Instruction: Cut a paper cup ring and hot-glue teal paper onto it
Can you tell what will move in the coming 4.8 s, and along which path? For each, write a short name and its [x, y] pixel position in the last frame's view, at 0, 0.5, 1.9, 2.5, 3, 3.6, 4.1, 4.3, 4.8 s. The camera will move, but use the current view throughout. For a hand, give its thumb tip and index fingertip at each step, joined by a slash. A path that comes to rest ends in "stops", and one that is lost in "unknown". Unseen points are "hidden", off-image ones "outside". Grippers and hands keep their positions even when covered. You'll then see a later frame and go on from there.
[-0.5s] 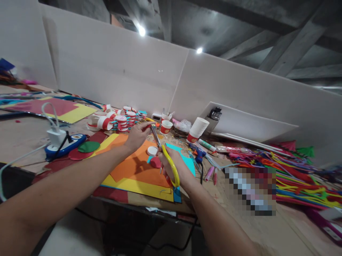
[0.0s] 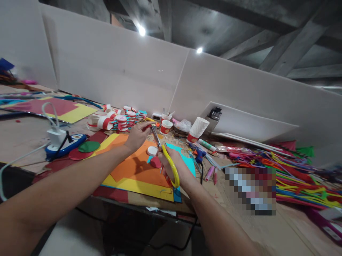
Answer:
yellow and red handled scissors: [165, 154] [164, 154] [167, 154] [167, 155] [167, 155] [166, 154] [167, 148] stops
left hand: [151, 128]/[158, 123] [151, 128]/[157, 122] [154, 125]/[156, 122] [155, 125]/[157, 123] [155, 125]/[157, 122] [153, 124]/[156, 122] [153, 125]/[151, 123] stops

